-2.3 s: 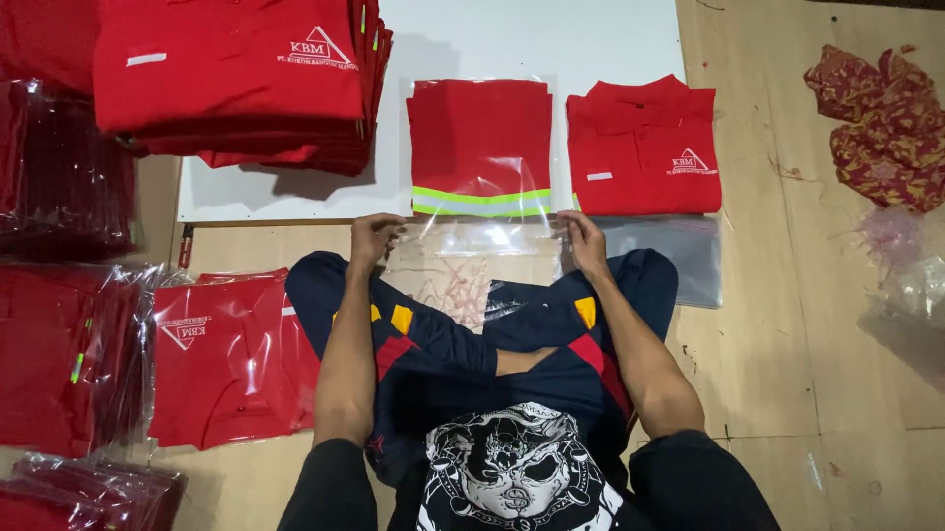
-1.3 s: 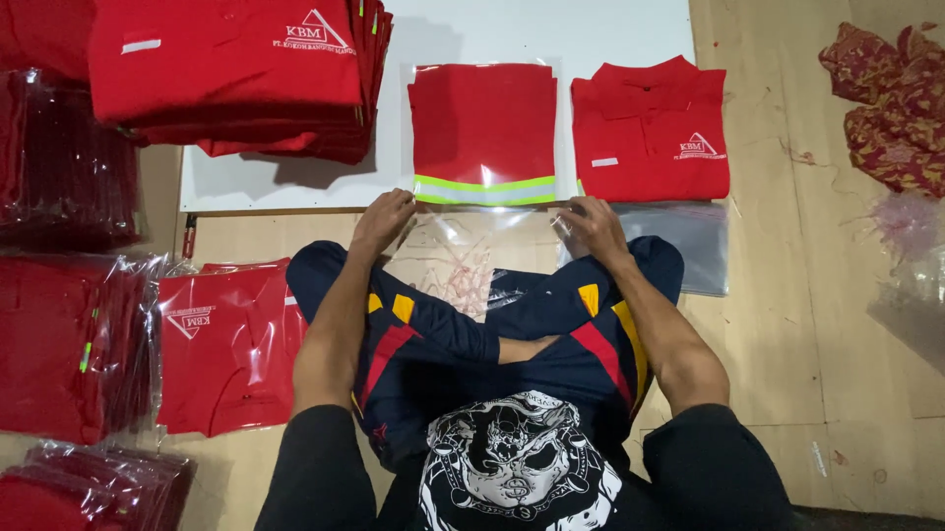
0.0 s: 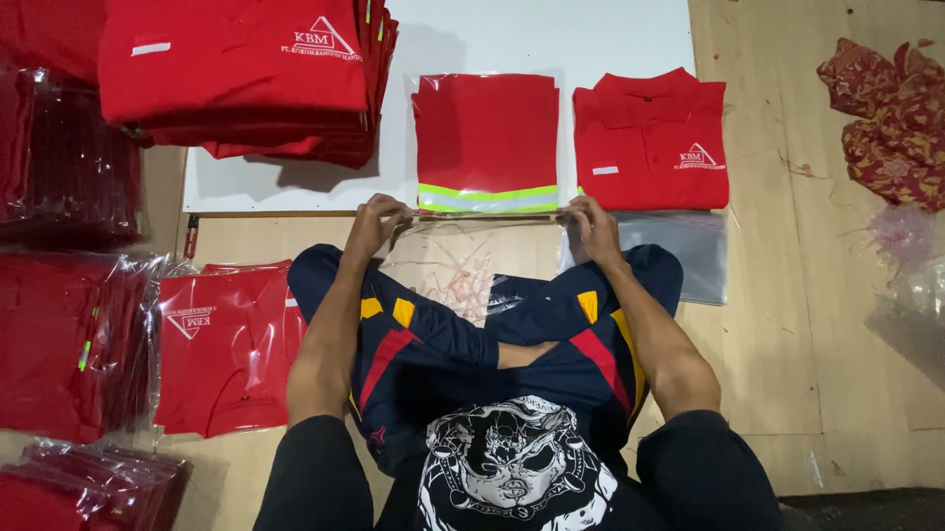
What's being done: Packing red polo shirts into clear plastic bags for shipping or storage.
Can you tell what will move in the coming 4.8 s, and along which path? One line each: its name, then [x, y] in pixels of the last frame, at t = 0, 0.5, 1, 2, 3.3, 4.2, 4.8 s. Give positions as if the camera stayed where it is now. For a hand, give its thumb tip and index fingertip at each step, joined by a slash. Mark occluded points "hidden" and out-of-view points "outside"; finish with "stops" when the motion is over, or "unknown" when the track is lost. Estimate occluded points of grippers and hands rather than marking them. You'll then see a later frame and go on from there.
left hand: [406, 219]/[408, 213] [399, 225]/[406, 221] [407, 208]/[408, 207] [406, 202]/[406, 208] [408, 193]/[405, 210] stops
right hand: [575, 213]/[567, 203] [572, 213]/[570, 212] [574, 202]/[573, 202] [569, 199]/[572, 200] [568, 190]/[571, 198] [565, 202]/[565, 207] [565, 200]/[562, 209]

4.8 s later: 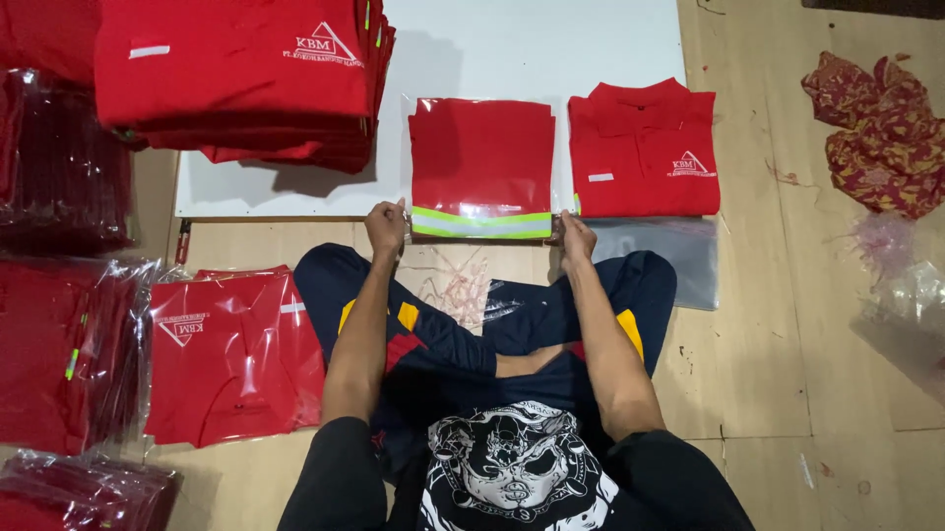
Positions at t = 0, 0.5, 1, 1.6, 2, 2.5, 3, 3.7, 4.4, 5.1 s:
red polo shirt in clear plastic bag: [481, 168] [482, 164] [482, 165] [480, 165] [479, 164] [479, 171] [480, 187] [480, 197] [491, 117] [479, 183]
left hand: [403, 202]/[400, 217] [418, 194]/[416, 188] [486, 223]/[487, 198] [473, 200]/[469, 176] [475, 191]/[471, 165] [475, 196]/[470, 175] [477, 187]/[475, 162] [452, 174]/[443, 153] [415, 139]/[391, 117] [418, 215]/[399, 197]
right hand: [563, 208]/[560, 216] [558, 212]/[572, 210] [488, 223]/[495, 195] [494, 200]/[502, 178] [489, 194]/[502, 168] [486, 199]/[502, 176] [486, 188]/[498, 160] [512, 178]/[521, 153] [566, 149]/[586, 127] [540, 212]/[547, 197]

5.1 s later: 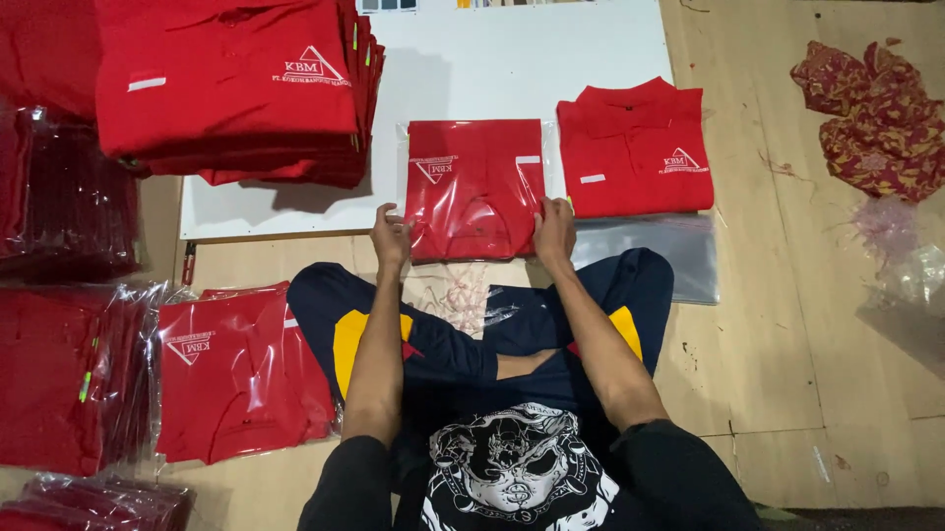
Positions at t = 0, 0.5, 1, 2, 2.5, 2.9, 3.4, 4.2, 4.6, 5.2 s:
red polo shirt in clear plastic bag: [475, 189] [480, 195] [481, 204] [478, 209] [475, 215] [476, 217] [346, 301] [236, 361] [227, 377] [224, 370]
left hand: [416, 222]/[397, 204] [466, 206]/[454, 181] [473, 189]/[462, 162] [453, 185]/[439, 154] [421, 214]/[402, 210] [422, 207]/[417, 194] [277, 285]/[268, 261] [230, 323]/[184, 315] [204, 311]/[159, 313] [195, 315]/[156, 326]
right hand: [537, 216]/[543, 201] [493, 203]/[508, 178] [481, 189]/[499, 160] [505, 188]/[522, 161] [533, 213]/[553, 209] [533, 215]/[540, 218] [414, 279]/[420, 263] [295, 353]/[286, 326] [281, 352]/[275, 309] [283, 340]/[287, 307]

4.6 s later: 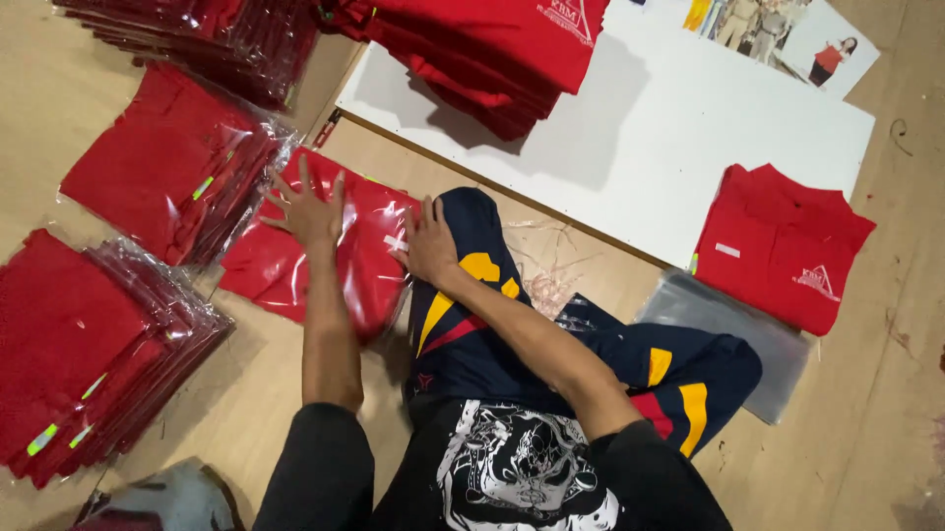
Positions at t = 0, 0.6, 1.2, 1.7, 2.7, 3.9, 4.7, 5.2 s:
red polo shirt in clear plastic bag: [322, 243] [333, 237] [390, 264] stops
empty clear plastic bag: hidden hidden hidden [739, 338] [739, 335] [750, 337] [695, 330] [709, 326]
left hand: [343, 176]/[306, 158] [333, 176]/[297, 167] [627, 284]/[628, 279] [648, 308]/[641, 297] [642, 308]/[638, 303] [638, 312]/[634, 301] [636, 294]/[630, 285] [639, 286]/[637, 280]
right hand: [390, 247]/[402, 208] [395, 238]/[410, 211] [640, 285]/[651, 288] [680, 311]/[684, 307] [685, 307]/[701, 302] [693, 304]/[701, 303] [740, 326]/[743, 332] [742, 316]/[738, 336]

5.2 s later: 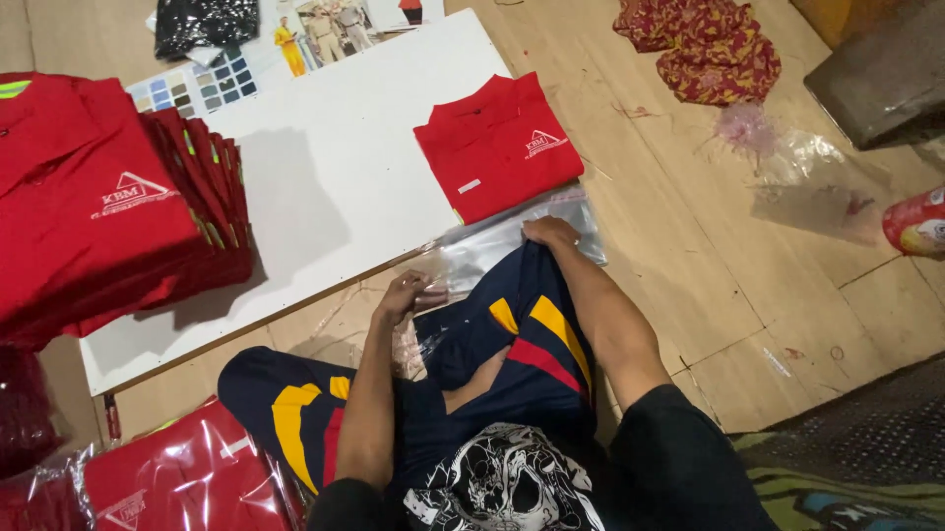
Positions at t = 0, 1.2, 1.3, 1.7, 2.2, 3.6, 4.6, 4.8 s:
empty clear plastic bag: [509, 254] [370, 279] [369, 279] [302, 207] [381, 214] [360, 230] [357, 216] [366, 217]
left hand: [440, 280]/[437, 275] [307, 262]/[299, 258] [308, 249]/[303, 244] [328, 199]/[332, 179] [376, 275]/[380, 281] [386, 297]/[387, 283] [383, 275]/[388, 263] [374, 266]/[380, 256]
right hand: [526, 221]/[545, 231] [529, 226]/[541, 221] [526, 223]/[531, 228] [445, 245]/[445, 259] [455, 230]/[437, 236] [400, 279]/[408, 264] [395, 285]/[390, 271] [406, 291]/[408, 283]

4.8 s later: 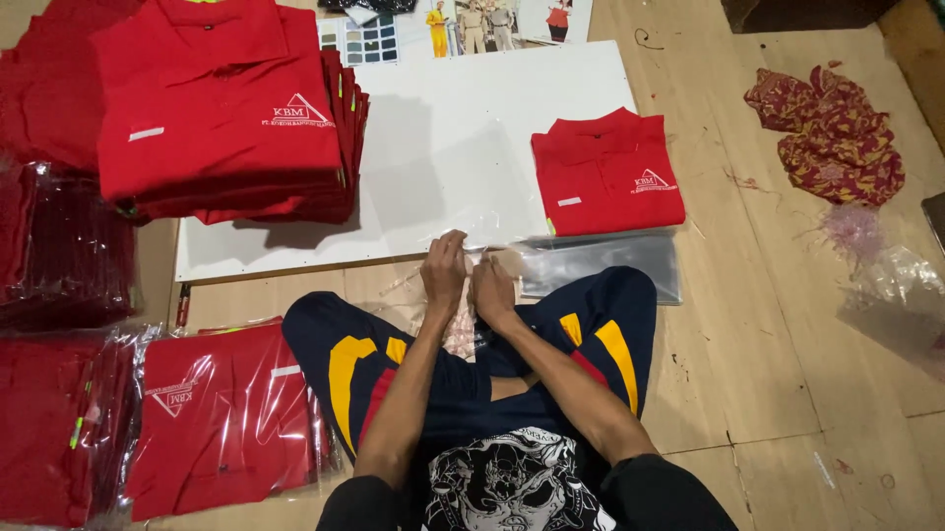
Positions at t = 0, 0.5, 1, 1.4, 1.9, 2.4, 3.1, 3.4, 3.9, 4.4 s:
empty clear plastic bag: [464, 199] [481, 211] [491, 222] [499, 250] [524, 270] [512, 289] [508, 293] [511, 297] [518, 294] [509, 285]
left hand: [458, 246]/[466, 238] [483, 263]/[495, 252] [524, 281]/[522, 259] [542, 278]/[542, 259] [464, 229]/[453, 219] [448, 235]/[440, 230] [447, 238]/[448, 226] [442, 233]/[442, 222] [444, 225]/[436, 213] [445, 236]/[434, 223]
right hand: [474, 279]/[478, 272] [472, 250]/[472, 238] [479, 257]/[463, 228] [470, 240]/[451, 213] [447, 266]/[439, 219] [468, 238]/[476, 219] [460, 240]/[467, 205] [454, 250]/[456, 219] [442, 295]/[442, 265] [450, 284]/[442, 260]

